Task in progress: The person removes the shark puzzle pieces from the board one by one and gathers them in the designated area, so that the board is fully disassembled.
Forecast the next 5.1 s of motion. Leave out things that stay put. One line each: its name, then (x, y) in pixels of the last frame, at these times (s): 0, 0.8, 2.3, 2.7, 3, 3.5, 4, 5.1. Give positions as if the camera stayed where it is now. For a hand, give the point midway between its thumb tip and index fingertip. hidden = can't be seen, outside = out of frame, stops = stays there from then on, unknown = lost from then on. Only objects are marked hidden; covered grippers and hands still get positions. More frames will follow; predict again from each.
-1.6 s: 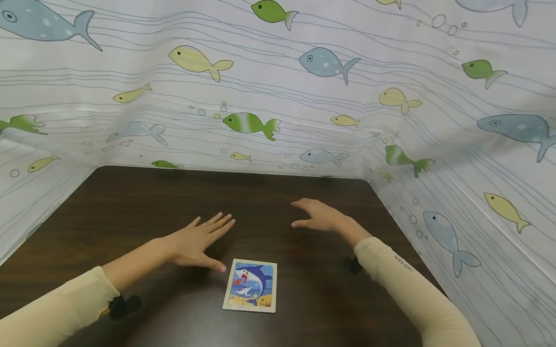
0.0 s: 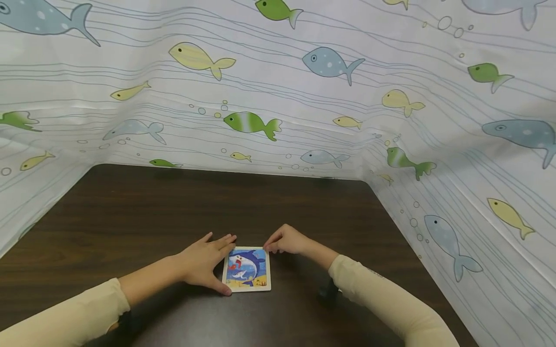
square wooden puzzle board: (247, 269) hidden (240, 257) (240, 258) (240, 258) (242, 256) hidden (246, 256)
light blue corner puzzle piece: (260, 254) (257, 247) (280, 231) (281, 233) (281, 233) (282, 235) hidden hidden
dark blue shark-back puzzle piece: (248, 255) (248, 255) (248, 255) (248, 255) (248, 255) (248, 255) (248, 255) (244, 239)
right hand: (259, 252) (255, 244) (281, 228) (282, 229) (283, 230) (272, 233) (249, 242) (247, 235)

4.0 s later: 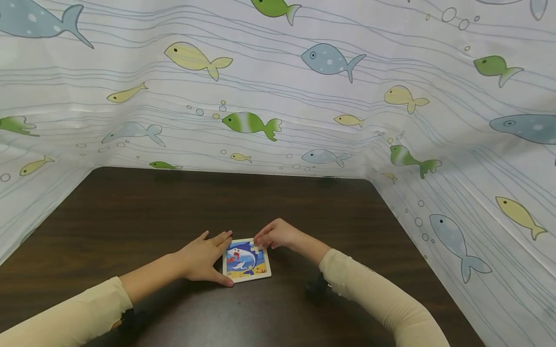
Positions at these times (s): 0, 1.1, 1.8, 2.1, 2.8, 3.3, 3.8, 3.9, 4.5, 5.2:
dark blue shark-back puzzle piece: (244, 247) (243, 244) (253, 235) (274, 228) (301, 231) (303, 234) stops
right hand: (249, 244) (248, 237) (257, 230) (278, 223) (306, 227) (308, 230) (310, 230) (309, 229) (249, 239) (236, 239)

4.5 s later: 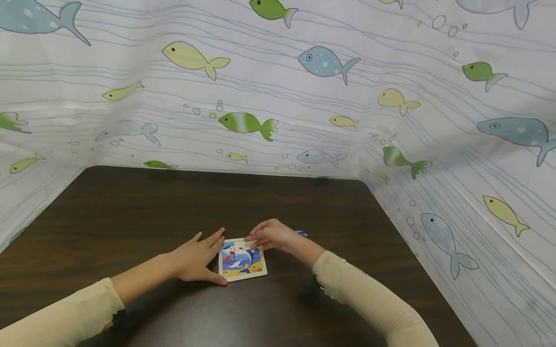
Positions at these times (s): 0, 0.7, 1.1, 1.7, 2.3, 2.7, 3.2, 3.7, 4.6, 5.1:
blue and white shark-nose corner puzzle piece: (228, 248) (228, 248) (228, 247) (227, 243) (240, 238) (288, 224) (319, 230) (318, 234) stops
right hand: (246, 237) (232, 238) (233, 236) (225, 236) (239, 232) (287, 221) (318, 226) (316, 231) (296, 228) (252, 250)

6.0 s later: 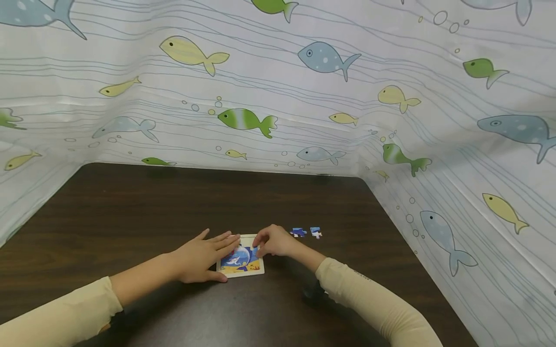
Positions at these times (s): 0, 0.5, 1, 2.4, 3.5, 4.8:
blue shark-fin edge puzzle piece: (253, 254) (253, 253) (252, 252) (323, 247) stops
right hand: (248, 254) (249, 254) (250, 250) (322, 243) (279, 238) (235, 246)

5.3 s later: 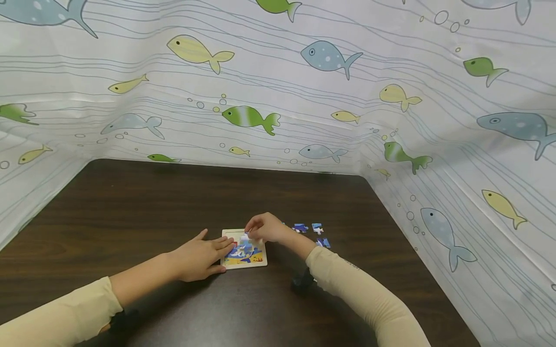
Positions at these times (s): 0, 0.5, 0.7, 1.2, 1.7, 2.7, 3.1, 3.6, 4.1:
white and blue shark-belly puzzle piece: (247, 240) (274, 236) (290, 237) (305, 245) stops
right hand: (241, 237) (271, 230) (287, 232) (302, 240) (301, 240) (245, 234) (233, 241) (229, 240) (229, 238)

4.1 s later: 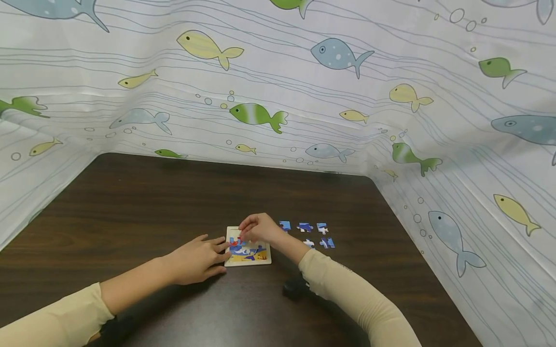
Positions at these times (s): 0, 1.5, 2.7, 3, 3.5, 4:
red and blue edge puzzle piece: (236, 243) (291, 247) stops
left hand: (222, 267) (223, 265) (231, 261) (241, 264) stops
right hand: (234, 235) (289, 240) (271, 238) (262, 242) (258, 244) (257, 241)

